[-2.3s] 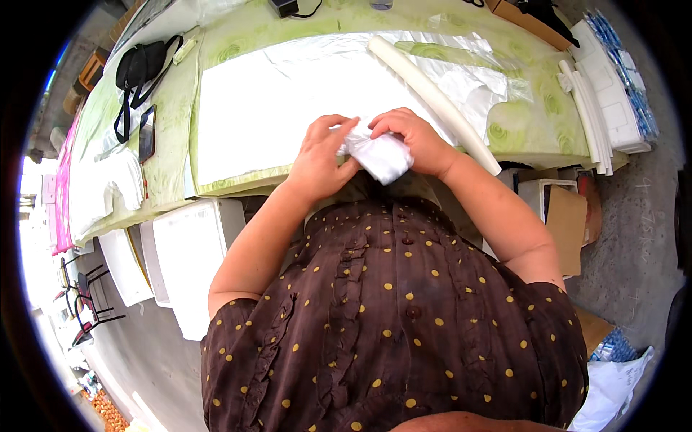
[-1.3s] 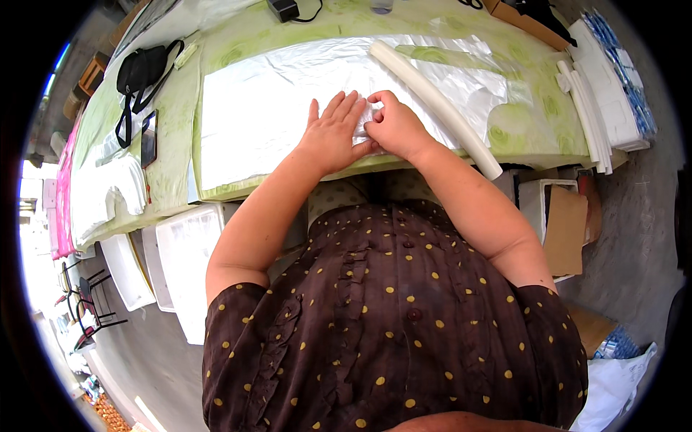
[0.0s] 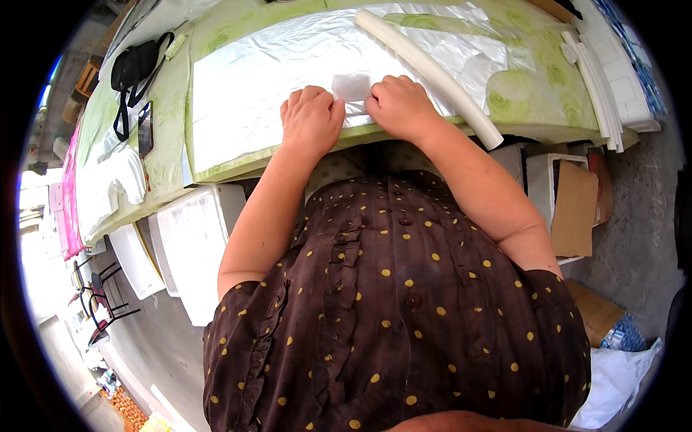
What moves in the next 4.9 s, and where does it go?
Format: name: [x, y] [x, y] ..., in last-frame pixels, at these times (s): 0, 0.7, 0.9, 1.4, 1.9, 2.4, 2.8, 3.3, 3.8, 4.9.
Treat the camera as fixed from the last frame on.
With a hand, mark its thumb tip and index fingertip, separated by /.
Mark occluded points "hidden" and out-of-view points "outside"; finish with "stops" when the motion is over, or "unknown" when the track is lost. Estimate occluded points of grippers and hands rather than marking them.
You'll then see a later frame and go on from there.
small folded plastic bag: [351, 91] [363, 91] [360, 95] [361, 96] [357, 96] [358, 96] [357, 96] [362, 98] [345, 164] [179, 146]
left hand: [340, 104]/[330, 105] [359, 110]/[357, 77] [359, 111]/[356, 77] [358, 111]/[354, 76] [358, 104]/[351, 68] [357, 107]/[351, 72] [353, 106]/[350, 68] [345, 111]/[356, 84] [346, 154]/[353, 145] [178, 158]/[168, 144]
right hand: [373, 100]/[379, 103] [371, 93]/[367, 74] [368, 96]/[362, 76] [368, 93]/[364, 83] [366, 89]/[360, 76] [363, 91]/[361, 77] [369, 93]/[364, 75] [370, 94]/[361, 73] [367, 164]/[360, 129] [404, 142]/[401, 131]

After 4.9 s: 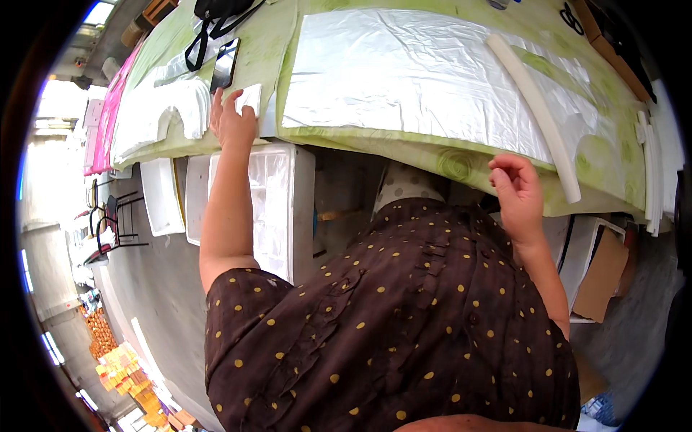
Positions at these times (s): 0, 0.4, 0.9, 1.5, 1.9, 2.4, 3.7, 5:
long white tube: [540, 112] [531, 103] [517, 108] [512, 109] [517, 110] [524, 130] stops
thin translucent plastic bag: [432, 76] [432, 76] [432, 76] [432, 76] [471, 86] [477, 75] [501, 111] [419, 69]
left hand: [245, 113]/[237, 95] [251, 118]/[240, 98] [313, 90]/[308, 55] [516, 158]/[515, 148] [512, 162]/[516, 146] [535, 143]/[526, 129] [557, 92]/[546, 88] [343, 24]/[345, 24]
right hand: [506, 170]/[507, 160] [560, 158]/[569, 129] [511, 162]/[523, 133] [531, 129]/[541, 104] [619, 132]/[624, 132] [565, 181]/[570, 170] [560, 116]/[573, 96] [595, 130]/[607, 119]

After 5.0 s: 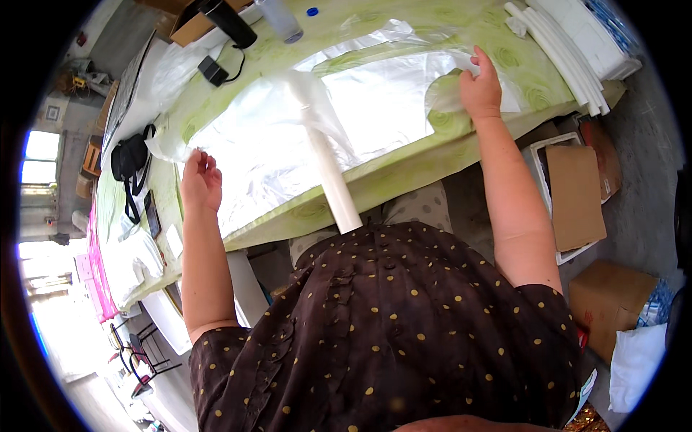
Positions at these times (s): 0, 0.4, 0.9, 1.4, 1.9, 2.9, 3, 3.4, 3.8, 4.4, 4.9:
long white tube: [325, 154] [325, 154] [325, 154] [306, 157] [288, 164] [284, 163] [283, 163] [274, 166] [267, 177] [263, 182] [235, 186]
thin translucent plastic bag: [281, 135] [267, 148] [243, 163] [215, 173] [215, 173] [215, 173] [215, 173] [208, 185] [199, 193] [217, 182] [198, 185]
left hand: [196, 152]/[198, 150] [191, 160]/[182, 154] [312, 149]/[305, 128] [309, 138]/[309, 113] [311, 160]/[306, 142] [296, 164]/[296, 146] [297, 164]/[297, 146] [285, 191]/[286, 183] [265, 195]/[265, 180] [256, 179]/[253, 173] [271, 175]/[276, 159]
right hand: [467, 70]/[474, 49] [467, 69]/[471, 51] [439, 83]/[440, 62] [339, 215]/[327, 198] [325, 134]/[316, 111] [384, 94]/[389, 65] [380, 100]/[385, 71] [274, 199]/[257, 176] [301, 201]/[285, 195] [295, 198]/[284, 189] [276, 240]/[267, 238]

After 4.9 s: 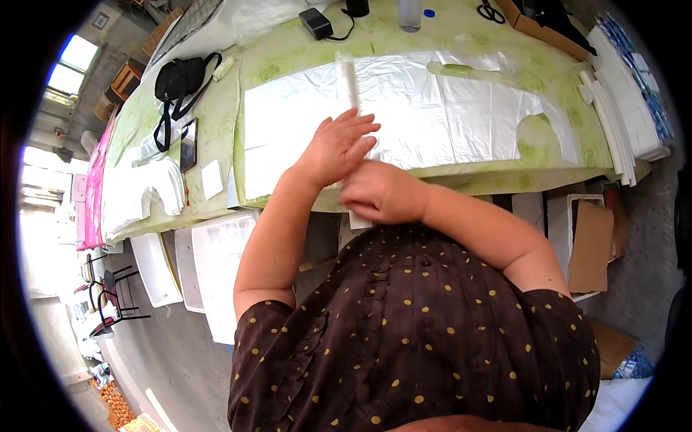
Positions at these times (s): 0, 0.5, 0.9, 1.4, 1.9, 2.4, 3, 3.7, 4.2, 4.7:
long white tube: [351, 135] [272, 148] [244, 154] [355, 131] [386, 126] [398, 130] [401, 138] [417, 143] [427, 159] [476, 216]
thin translucent plastic bag: [324, 113] [273, 125] [244, 132] [352, 108] [396, 122] [410, 124] [408, 127] [420, 132] [422, 138] [412, 132]
left hand: [372, 142]/[374, 130] [293, 143]/[269, 117] [249, 147]/[229, 128] [352, 117]/[327, 95] [398, 117]/[361, 83] [415, 119]/[372, 77] [409, 114]/[369, 86] [355, 83]/[338, 66] [369, 85]/[366, 90] [369, 86]/[364, 86]
right hand: [356, 208]/[348, 204] [420, 215]/[417, 210] [427, 210]/[425, 205] [377, 214]/[387, 150] [417, 206]/[425, 148] [417, 180]/[432, 150] [432, 185]/[433, 157] [447, 211]/[442, 176] [452, 216]/[453, 174] [509, 296]/[513, 259]

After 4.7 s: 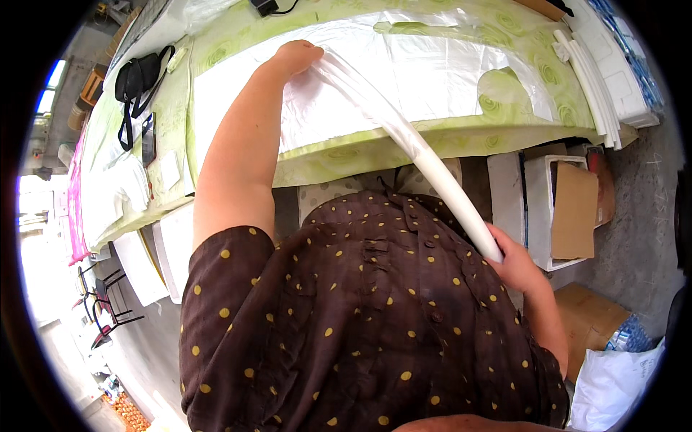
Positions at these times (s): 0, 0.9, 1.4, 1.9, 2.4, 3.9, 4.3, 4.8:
long white tube: [440, 178] [408, 105] [421, 45] [428, 55] stops
thin translucent plastic bag: [364, 95] [376, 154] [377, 157] [372, 151] [373, 156] [379, 146] [382, 140] [369, 86]
left hand: [319, 54]/[315, 55] [359, 148]/[388, 130] [358, 153]/[388, 133] [369, 153]/[376, 99] [368, 151]/[369, 94] [360, 139]/[369, 107] [362, 135]/[366, 122] [357, 117]/[336, 76]
right hand: [483, 263]/[485, 224] [474, 153]/[468, 118] [458, 76]/[456, 49] [385, 145]/[367, 121] [388, 142]/[378, 134] [382, 142]/[370, 134] [391, 135]/[386, 128] [371, 89]/[374, 87]

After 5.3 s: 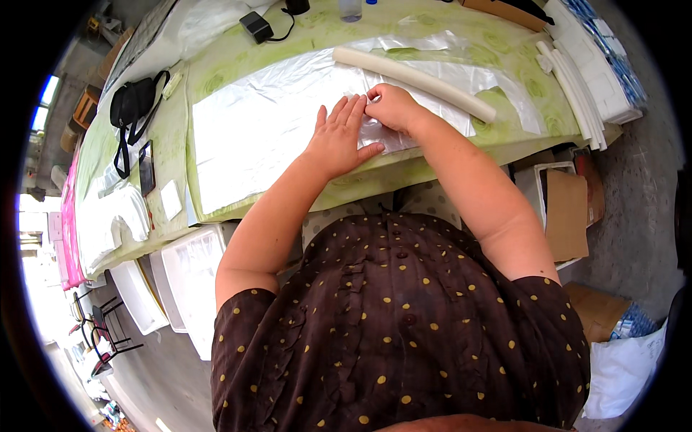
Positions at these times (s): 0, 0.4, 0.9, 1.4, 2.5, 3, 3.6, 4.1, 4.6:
thin translucent plastic bag: [370, 124] [375, 149] [379, 147] [385, 119] [376, 174] [389, 205] [382, 206] [375, 198] [366, 197]
left hand: [379, 147]/[361, 99] [378, 177]/[378, 128] [363, 151]/[372, 132] [367, 131]/[354, 96] [366, 181]/[385, 178] [398, 211]/[404, 201] [344, 182]/[388, 181] [350, 181]/[385, 179] [341, 185]/[376, 174]
right hand: [364, 109]/[367, 104] [385, 159]/[384, 145] [405, 160]/[396, 145] [399, 138]/[407, 101] [394, 172]/[381, 148] [395, 187]/[396, 177] [398, 202]/[396, 186] [390, 204]/[392, 177] [391, 210]/[395, 202]

